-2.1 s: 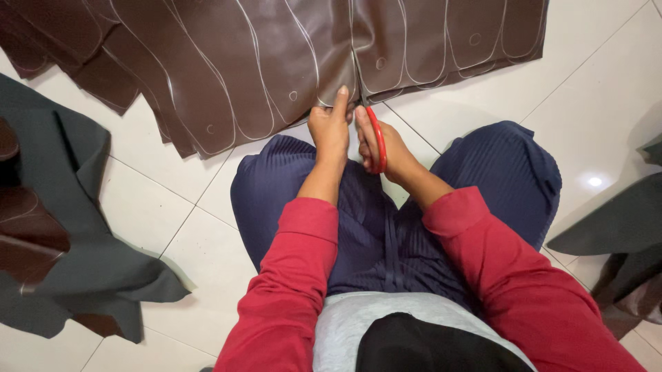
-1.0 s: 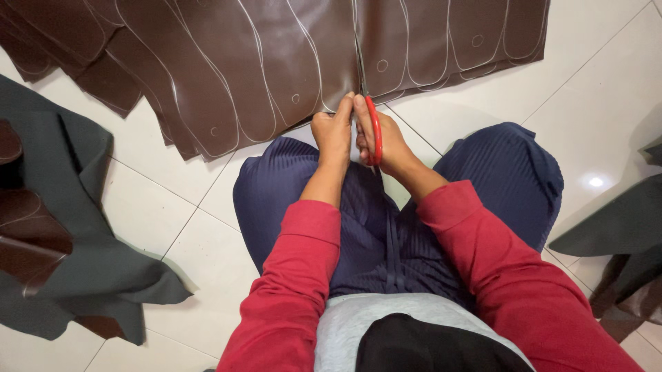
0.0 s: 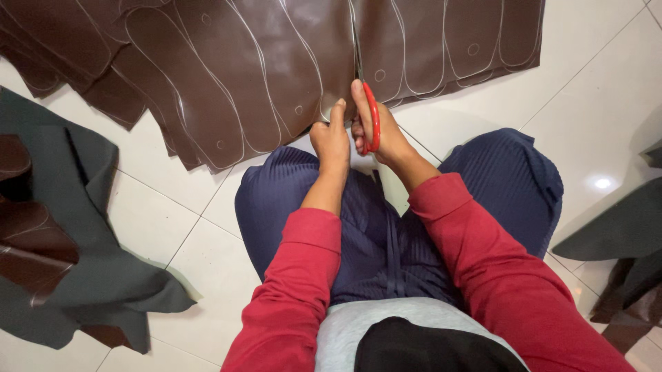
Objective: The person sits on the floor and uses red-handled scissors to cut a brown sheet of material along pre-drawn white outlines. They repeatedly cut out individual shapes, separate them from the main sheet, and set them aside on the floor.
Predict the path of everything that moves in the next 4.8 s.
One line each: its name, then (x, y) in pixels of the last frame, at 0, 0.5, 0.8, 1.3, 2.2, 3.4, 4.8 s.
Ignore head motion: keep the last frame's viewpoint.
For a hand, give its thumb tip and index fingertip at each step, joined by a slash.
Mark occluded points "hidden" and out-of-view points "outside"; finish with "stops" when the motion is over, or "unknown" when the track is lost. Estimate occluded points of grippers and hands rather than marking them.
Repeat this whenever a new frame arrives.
red-handled scissors: (365, 87) (365, 72) (364, 61) (368, 60) (368, 36) (365, 10) (346, 41)
brown sheet with white outlines: (331, 62) (329, 56) (328, 53) (329, 52) (327, 47) (321, 42) (317, 33)
left hand: (340, 101)/(346, 123) (338, 102)/(345, 114) (338, 102)/(346, 115) (338, 102)/(343, 127) (338, 104)/(344, 126) (343, 106)/(344, 123) (348, 99)/(369, 126)
right hand: (359, 82)/(358, 122) (360, 66)/(360, 107) (361, 57)/(361, 97) (365, 54)/(366, 95) (365, 27)/(370, 72) (355, 5)/(374, 49) (335, 52)/(358, 40)

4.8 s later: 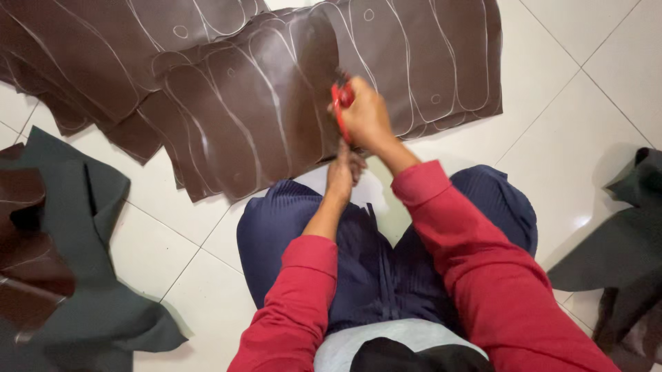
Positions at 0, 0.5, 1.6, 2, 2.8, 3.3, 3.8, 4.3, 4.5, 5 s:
red-handled scissors: (340, 95) (492, 60) (487, 93) (398, 129) (381, 199) (375, 215) (403, 178) (416, 169) (429, 161) (417, 172)
brown sheet with white outlines: (316, 88) (431, 82) (227, 89) (139, 92) (178, 161) stops
brown sheet with white outlines: hidden (246, 107) (246, 107) (246, 107) (337, 101) (334, 95) (344, 95) (342, 87) (352, 95) (347, 109)
left hand: (342, 143)/(362, 167) (349, 126)/(338, 133) unknown
right hand: (331, 103)/(351, 94) (469, 66)/(500, 60) (460, 91)/(469, 95) (383, 140)/(397, 141) (372, 207)/(375, 219) (368, 222)/(373, 239) (397, 176)/(389, 195) (412, 167)/(402, 185) (423, 157)/(413, 175) (411, 168)/(403, 188)

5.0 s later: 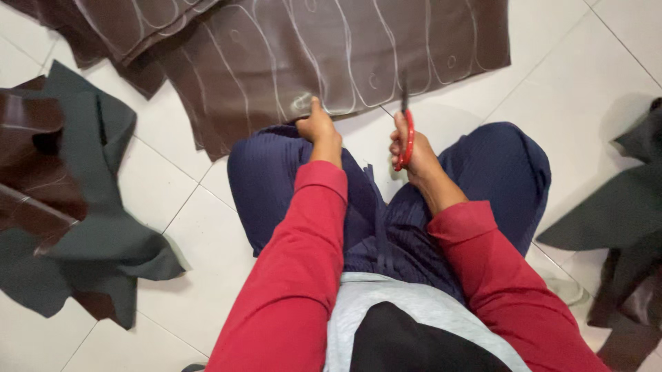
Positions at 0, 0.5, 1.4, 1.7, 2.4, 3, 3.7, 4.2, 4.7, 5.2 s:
red-handled scissors: (405, 119) (380, 154) (380, 145) (378, 140) (377, 137) (375, 120) (375, 117) (374, 116) (370, 103) (369, 102)
brown sheet with white outlines: (341, 57) (336, 71) stops
left hand: (313, 93)/(310, 104) (348, 106)/(349, 112) (349, 98)/(344, 110) (353, 100)/(349, 110) (354, 101)/(352, 111) (355, 99)/(356, 105) (355, 100)/(355, 105) (340, 96)/(347, 106) stops
right hand: (399, 113)/(392, 137) (378, 148)/(376, 181) (379, 142)/(371, 172) (376, 136)/(371, 168) (372, 133)/(374, 164) (372, 114)/(369, 147) (371, 111)/(368, 143) (372, 110)/(370, 142) (368, 94)/(363, 129) (365, 97)/(362, 130)

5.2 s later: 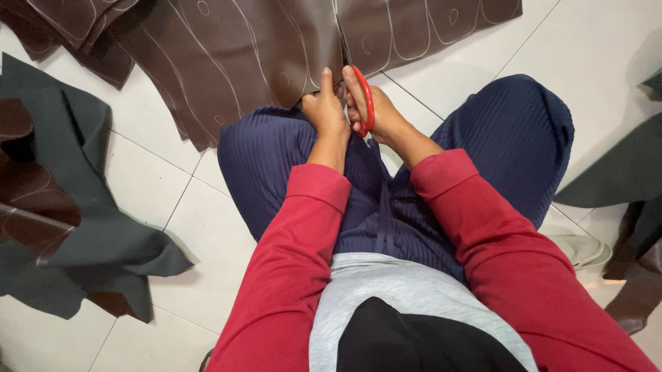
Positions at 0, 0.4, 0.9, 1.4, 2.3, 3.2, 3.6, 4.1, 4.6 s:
red-handled scissors: (355, 72) (352, 57) (351, 52) (352, 43) (358, 30) (365, 13) (372, 13) (380, 20) (383, 29)
brown sheet with white outlines: (316, 43) (315, 31) (313, 26) (312, 24) (312, 24) (317, 27) (321, 30) (327, 39) (354, 67)
left hand: (326, 71)/(335, 76) (324, 69)/(333, 75) (325, 70)/(336, 86) (321, 71)/(328, 75) (325, 75)/(329, 77) (332, 88)/(335, 93) (334, 91)/(340, 97) (341, 95)/(347, 109) (362, 110)/(366, 125)
right hand: (349, 67)/(350, 103) (348, 50)/(348, 91) (346, 41)/(345, 79) (349, 34)/(347, 75) (358, 17)/(360, 63) outside/(369, 49) outside/(378, 46) (373, 6)/(385, 49) (374, 22)/(385, 58)

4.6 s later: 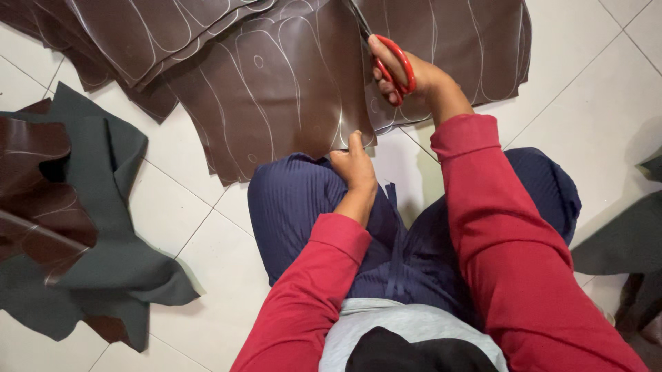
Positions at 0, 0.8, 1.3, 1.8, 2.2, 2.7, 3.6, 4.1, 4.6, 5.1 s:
red-handled scissors: (379, 45) (375, 21) (384, 77) (414, 65) (559, 28) (588, 44) (451, 74) (470, 56) (457, 75) (417, 102)
brown sheet with white outlines: (341, 74) (340, 60) (353, 79) (380, 79) (498, 64) (515, 16) (515, 16) (463, 3) (306, 29) (160, 53)
brown sheet with white outlines: hidden hidden hidden hidden (276, 84) (276, 84) (276, 84) (276, 84) (276, 84) (352, 58)
left hand: (355, 130)/(359, 146) (361, 128)/(366, 133) (363, 136)/(373, 139) (367, 127)/(394, 135) (383, 115)/(372, 114) (400, 68)/(354, 33) (382, 81)/(356, 70) (389, 10)/outside unknown
right hand: (369, 37)/(379, 75) (364, 9)/(376, 53) (367, 95)/(400, 86) (393, 78)/(420, 69) (531, 37)/(559, 26) (555, 46)/(575, 53) (442, 83)/(462, 76) (452, 65)/(477, 69) (440, 86)/(465, 81) (417, 118)/(434, 98)

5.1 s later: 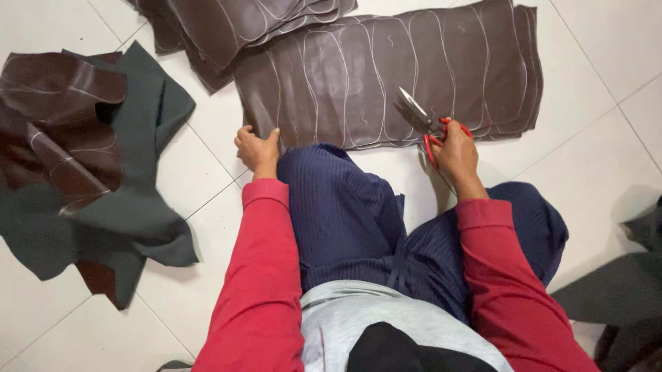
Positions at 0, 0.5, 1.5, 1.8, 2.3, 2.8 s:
red-handled scissors: (430, 126) (426, 150) (407, 175) stops
brown sheet with white outlines: (383, 81) (390, 83) (389, 108) (388, 110) (379, 114) (372, 113)
left hand: (276, 129)/(246, 126) (270, 125)/(255, 122) (252, 120)/(256, 116) (255, 129)/(240, 120) (399, 147)/(385, 136) (388, 143)/(385, 132)
right hand: (427, 139)/(444, 125) (411, 161)/(427, 165) (405, 168)/(399, 198) (403, 167)/(399, 197) (408, 169)/(400, 197) (411, 167)/(395, 196)

